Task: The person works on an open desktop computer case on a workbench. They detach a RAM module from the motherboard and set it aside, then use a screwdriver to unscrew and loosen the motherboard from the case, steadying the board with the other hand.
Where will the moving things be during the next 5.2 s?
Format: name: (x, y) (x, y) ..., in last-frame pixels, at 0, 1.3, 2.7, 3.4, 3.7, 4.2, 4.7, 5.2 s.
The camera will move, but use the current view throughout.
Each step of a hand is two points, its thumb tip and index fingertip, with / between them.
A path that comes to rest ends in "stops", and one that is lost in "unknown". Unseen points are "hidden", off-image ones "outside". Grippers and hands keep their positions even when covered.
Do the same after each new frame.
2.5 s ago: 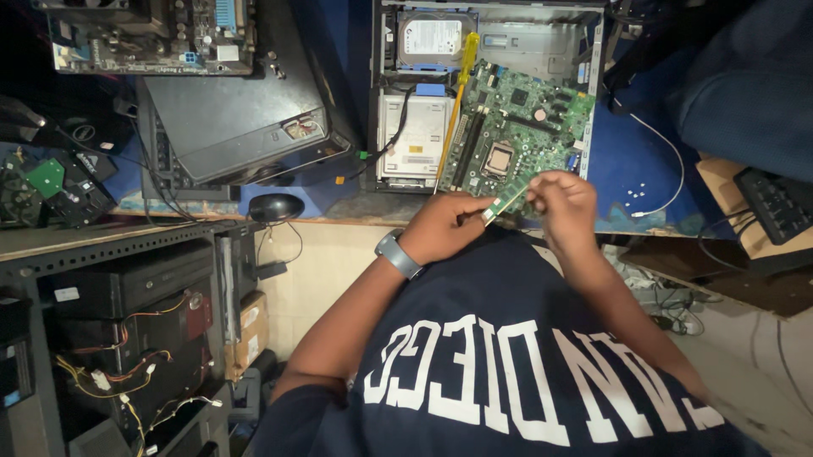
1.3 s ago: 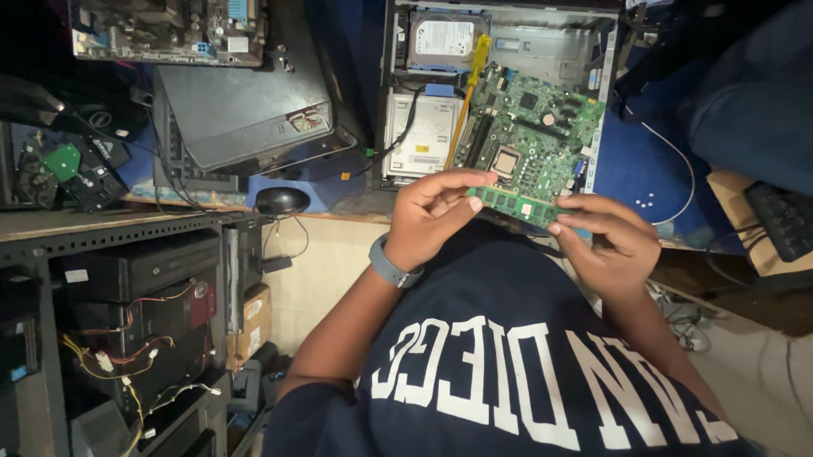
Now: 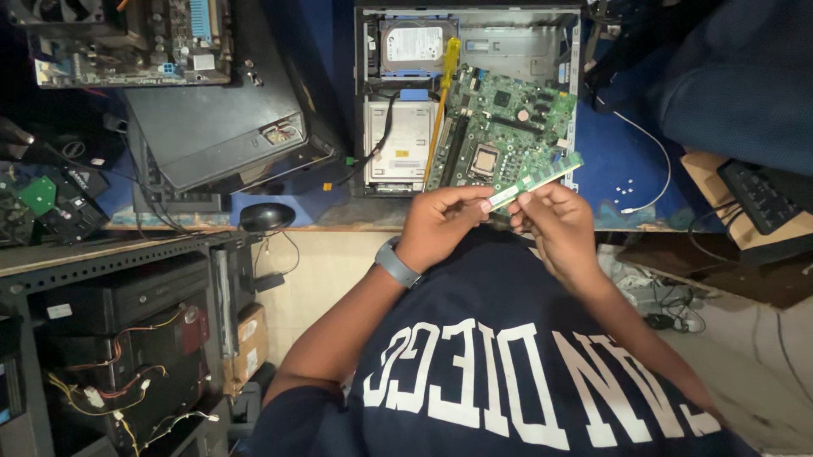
slim green RAM module with pink and white label: (533, 182) (516, 197) (521, 189) (524, 169) (528, 170) (537, 174) (539, 173) (527, 182)
right hand: (527, 197)/(522, 200) (562, 186)/(556, 185) (538, 191)/(534, 191) (504, 207)/(500, 202) (499, 208)/(497, 202) (500, 211)/(496, 206) (506, 204)/(499, 202) (526, 191)/(521, 196)

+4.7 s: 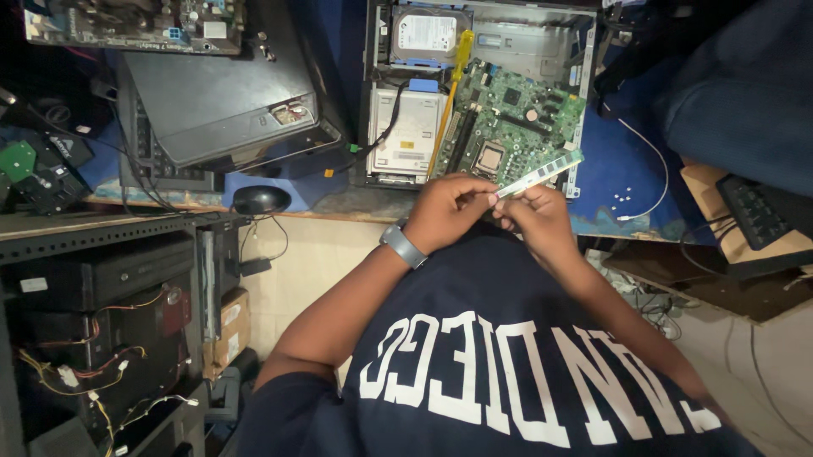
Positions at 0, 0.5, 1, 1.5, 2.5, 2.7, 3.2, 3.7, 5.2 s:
slim green RAM module with pink and white label: (539, 175) (526, 183) (517, 195) (513, 195) (501, 174) (499, 170) (492, 166) (502, 172) (502, 184)
left hand: (491, 200)/(495, 191) (484, 202)/(487, 197) (477, 209)/(481, 202) (469, 205)/(471, 199) (486, 182)/(488, 180) (481, 175)/(482, 182) (455, 157)/(458, 156) (411, 140)/(414, 135) (483, 199)/(483, 196)
right hand: (504, 204)/(497, 202) (524, 193)/(519, 197) (552, 185)/(547, 189) (563, 178)/(547, 180) (537, 183)/(522, 184) (532, 186)/(520, 182) (522, 189)/(509, 182) (535, 187)/(522, 190) (512, 181)/(509, 187)

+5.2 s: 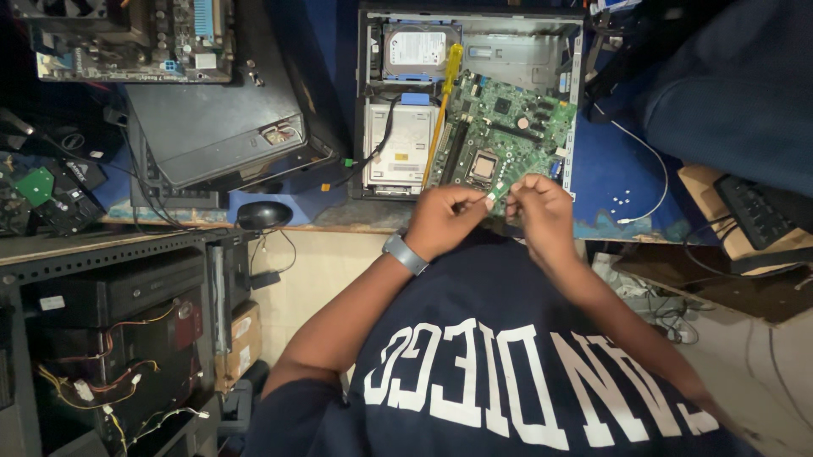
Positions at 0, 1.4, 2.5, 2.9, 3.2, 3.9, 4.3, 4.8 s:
slim green RAM module with pink and white label: (506, 190) (516, 201) (239, 121) stops
wide green RAM module with white label: hidden (426, 168) (400, 188) (391, 195) (408, 187) (466, 179) (470, 181) (472, 190)
left hand: (487, 206)/(487, 203) (442, 191)/(435, 170) (402, 195)/(397, 185) (399, 203)/(388, 190) (397, 207)/(402, 196) (457, 208)/(458, 197) (463, 208)/(462, 195) (465, 214)/(465, 206)
right hand: (516, 187)/(513, 193) (524, 221)/(524, 211) (236, 144)/(246, 130) (251, 125)/(266, 126) (407, 150)/(412, 135) (471, 228)/(468, 222) (473, 230)/(472, 233) (480, 211)/(476, 214)

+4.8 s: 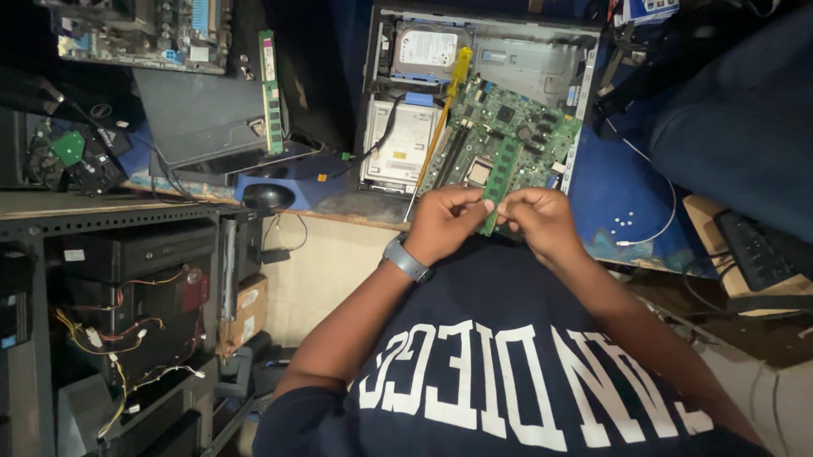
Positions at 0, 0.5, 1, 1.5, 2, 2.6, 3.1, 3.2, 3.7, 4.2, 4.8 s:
wide green RAM module with white label: (499, 184) (504, 205) (501, 222) (513, 169) (499, 161) (505, 180) (517, 212) (497, 205) (230, 117) (224, 108) (246, 115)
left hand: (488, 208)/(490, 200) (491, 225)/(484, 224) (463, 211)/(484, 210) (487, 191)/(491, 168) (489, 196)/(490, 185) (489, 211)/(495, 204) (484, 234)/(485, 229) (463, 227)/(467, 216) (218, 150)/(221, 138) (216, 148)/(197, 132) (211, 187)/(192, 192)
right hand: (504, 207)/(500, 210) (530, 187)/(526, 188) (560, 191)/(555, 190) (522, 195)/(519, 191) (509, 210)/(504, 208) (513, 202)/(508, 203) (566, 158)/(562, 158) (595, 141)/(590, 144) (519, 180)/(509, 184) (535, 179)/(525, 181) (577, 194)/(586, 189)

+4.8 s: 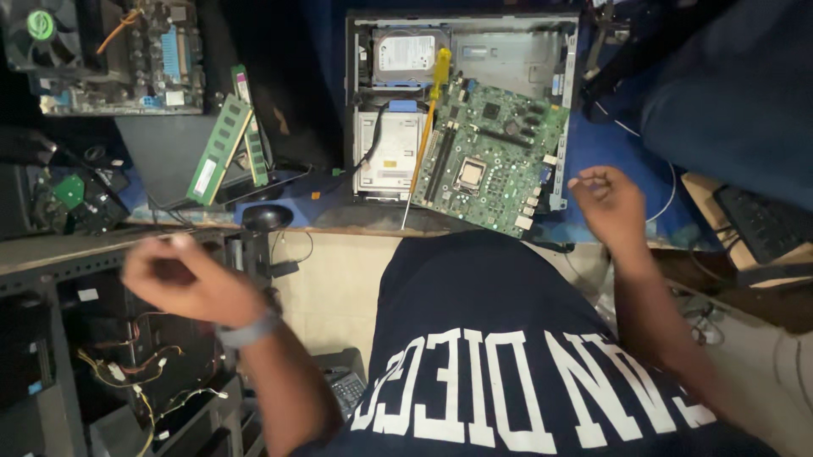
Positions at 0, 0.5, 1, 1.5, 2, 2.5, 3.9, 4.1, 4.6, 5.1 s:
green motherboard: (493, 157) (499, 157) (508, 159) (525, 151) (546, 110) (522, 119) (507, 130) stops
left hand: (202, 224)/(183, 232) (272, 214)/(268, 214) (418, 207)/(411, 183) (419, 211)/(428, 176) stops
right hand: (570, 184)/(579, 178) (537, 183)/(559, 185) (544, 178)/(552, 183) (571, 163)/(571, 166) (592, 109)/(600, 114) (563, 110)/(567, 114) (546, 130)/(563, 119) (547, 121)/(565, 105) (546, 117)/(565, 101) (540, 116)/(551, 112)

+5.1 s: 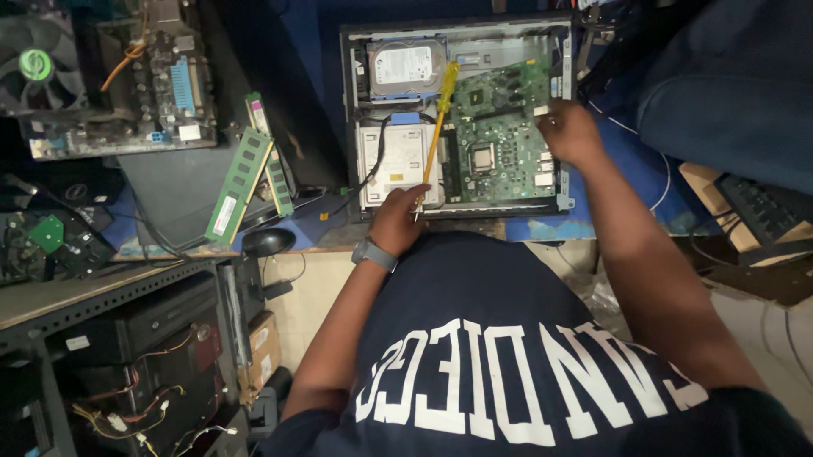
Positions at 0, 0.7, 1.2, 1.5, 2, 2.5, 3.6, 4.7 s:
yellow screwdriver: (434, 136) (434, 135) (437, 135) (437, 135) (438, 136) (437, 137) (437, 138) (406, 127)
left hand: (422, 224)/(428, 187) (424, 225)/(428, 187) (425, 226)/(429, 187) (426, 227)/(431, 187) (425, 226)/(431, 189) (426, 227)/(428, 190) (420, 213)/(427, 194) (400, 204)/(407, 186)
right hand: (533, 119)/(543, 115) (537, 115)/(544, 117) (528, 114)/(544, 112) (533, 110)/(537, 87) (538, 125)/(541, 127) (540, 126)/(543, 126) (491, 197)/(494, 196) (549, 124)/(553, 124)

